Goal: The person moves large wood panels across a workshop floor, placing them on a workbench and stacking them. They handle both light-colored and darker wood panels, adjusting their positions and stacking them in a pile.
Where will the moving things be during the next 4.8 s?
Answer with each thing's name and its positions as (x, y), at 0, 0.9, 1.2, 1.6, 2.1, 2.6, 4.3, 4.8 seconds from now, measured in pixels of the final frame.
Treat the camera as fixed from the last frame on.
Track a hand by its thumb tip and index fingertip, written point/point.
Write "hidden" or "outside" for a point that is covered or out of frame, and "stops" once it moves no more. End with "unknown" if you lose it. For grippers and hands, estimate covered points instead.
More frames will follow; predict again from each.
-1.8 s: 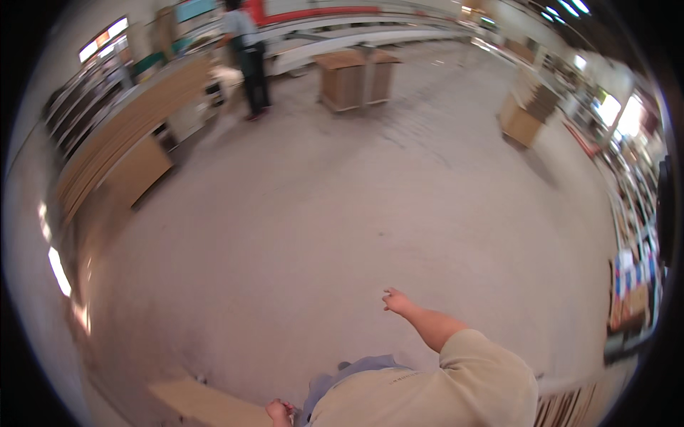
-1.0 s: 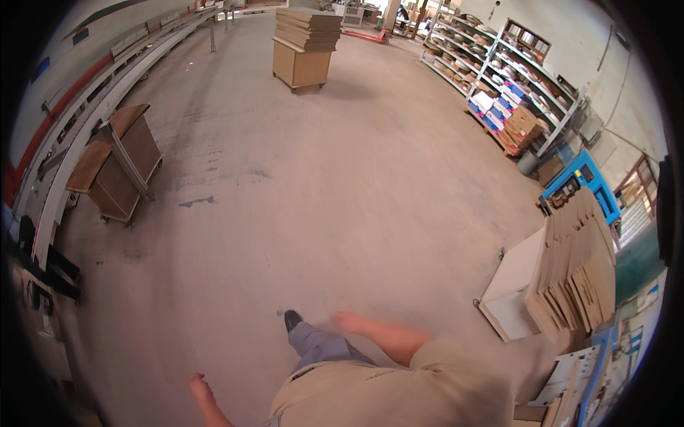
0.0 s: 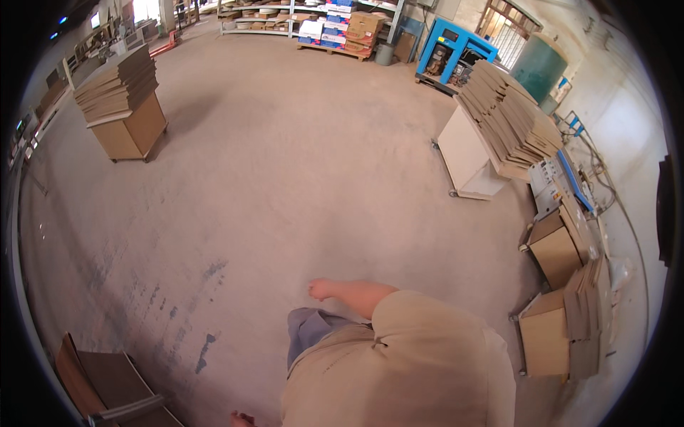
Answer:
left hand: (230, 408)/(236, 409) (235, 409)/(241, 408) outside outside outside outside/(323, 424) (373, 143)/(385, 148) outside
right hand: (310, 297)/(310, 297) (137, 275)/(141, 275) (120, 367)/(122, 369) unknown

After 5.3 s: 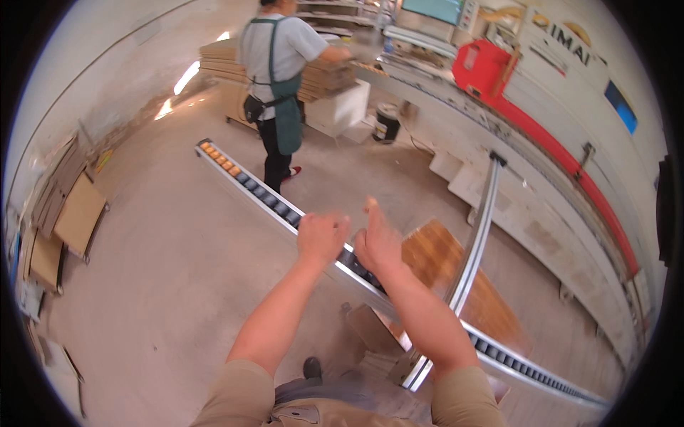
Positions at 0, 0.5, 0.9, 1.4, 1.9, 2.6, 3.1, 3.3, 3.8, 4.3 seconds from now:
wheeled cart with glossy brown wooden top: (449, 304) (449, 304) (449, 304) (442, 331) (451, 321) (448, 341) (457, 360) (464, 375) (474, 389) (494, 406)
left hand: (345, 219)/(337, 216) (328, 211)/(321, 207) (447, 288)/(448, 273) (501, 340)/(492, 336) (498, 338)/(489, 336) (497, 335)/(490, 333) (495, 353)/(500, 349) (438, 399)/(448, 389) (455, 399)/(459, 383) (475, 424)/(479, 410)
right hand: (361, 230)/(369, 199) (374, 419)/(368, 405) outside (484, 396)/(475, 395) (485, 393)/(470, 396) (468, 415)/(458, 412) outside outside outside outside

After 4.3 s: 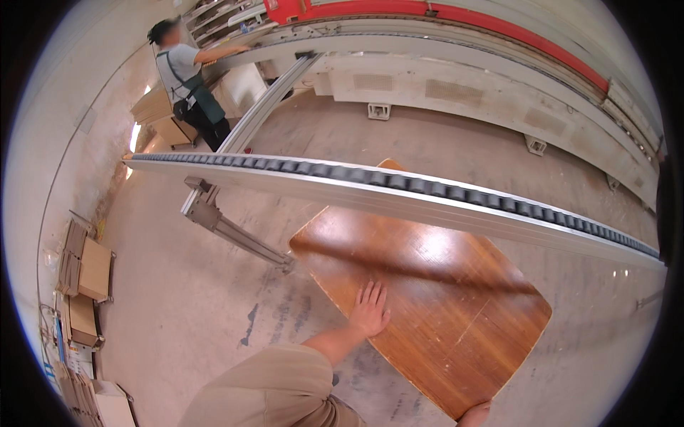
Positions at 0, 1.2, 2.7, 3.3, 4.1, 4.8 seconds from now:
wheeled cart with glossy brown wooden top: (422, 286) (524, 284) (603, 329) (617, 351) hidden hidden
left hand: (387, 312)/(382, 289) (505, 306)/(498, 283) (602, 309)/(608, 295) (622, 340)/(627, 328) unknown
right hand: (487, 404)/(484, 407) (563, 371)/(559, 375) (592, 404)/(584, 408) unknown

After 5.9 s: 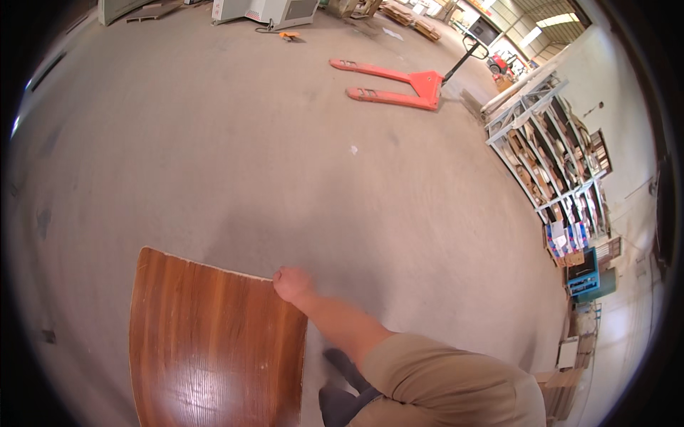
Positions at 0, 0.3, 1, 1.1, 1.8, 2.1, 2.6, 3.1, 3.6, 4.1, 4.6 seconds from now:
wheeled cart with glossy brown wooden top: (217, 347) (156, 290) (74, 207) (67, 198) (47, 149) (38, 140) hidden hidden hidden hidden hidden
left hand: (222, 397)/(209, 401) (155, 330)/(144, 335) (77, 280)/(74, 298) (70, 276)/(69, 295) (41, 204)/(39, 219) (32, 189)/(31, 199) (23, 157)/(21, 162) unknown
right hand: (276, 269)/(281, 275) (214, 213)/(220, 222) (132, 123)/(137, 130) (125, 114)/(130, 120) (98, 74)/(102, 78) (80, 74)/(83, 78) (55, 78)/(58, 81) unknown

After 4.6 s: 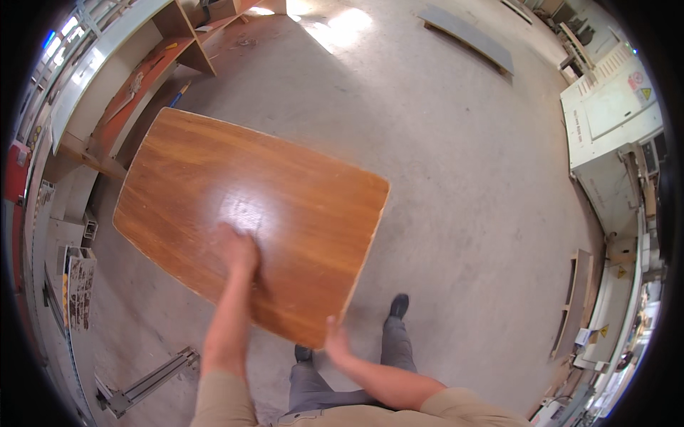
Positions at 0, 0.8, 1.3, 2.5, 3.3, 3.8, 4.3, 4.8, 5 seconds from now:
wheeled cart with glossy brown wooden top: (253, 219) (207, 221) (204, 219) (202, 220) (219, 219) (202, 199) stops
left hand: (248, 233)/(223, 223) (260, 243)/(234, 247) (266, 197)/(240, 218) (249, 173)/(233, 203) (245, 176)/(238, 202) (231, 129)/(229, 146) (250, 73)/(257, 77) (251, 93)/(257, 95) (241, 80)/(247, 81)
right hand: (330, 319)/(327, 328) (475, 205)/(472, 207) (428, 109)/(426, 114) (353, 51)/(354, 59) (296, 29)/(296, 34) (323, 20)/(323, 24) outside outside outside

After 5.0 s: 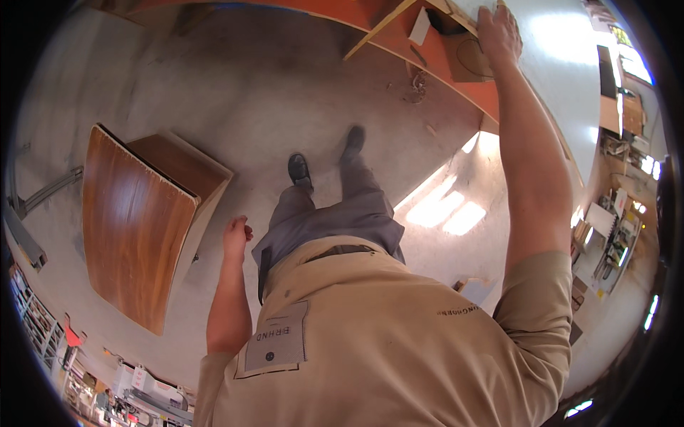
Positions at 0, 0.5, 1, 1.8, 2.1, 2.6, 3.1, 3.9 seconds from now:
wheeled cart with glossy brown wooden top: (139, 226) (139, 226) (133, 231) (165, 250) (183, 260) (210, 273) (217, 305) (188, 332)
left hand: (242, 217)/(247, 220) (207, 205)/(217, 204) (190, 216)/(192, 203) (245, 281)/(246, 265) (270, 288)/(275, 274) (307, 266)/(318, 254) (298, 259)/(305, 235) (248, 275)/(257, 253)
right hand: (487, 9)/(501, 2) (485, 14)/(495, 2) (489, 18)/(499, 7) (485, 9)/outside (482, 1)/outside outside (470, 1)/outside (479, 2)/outside

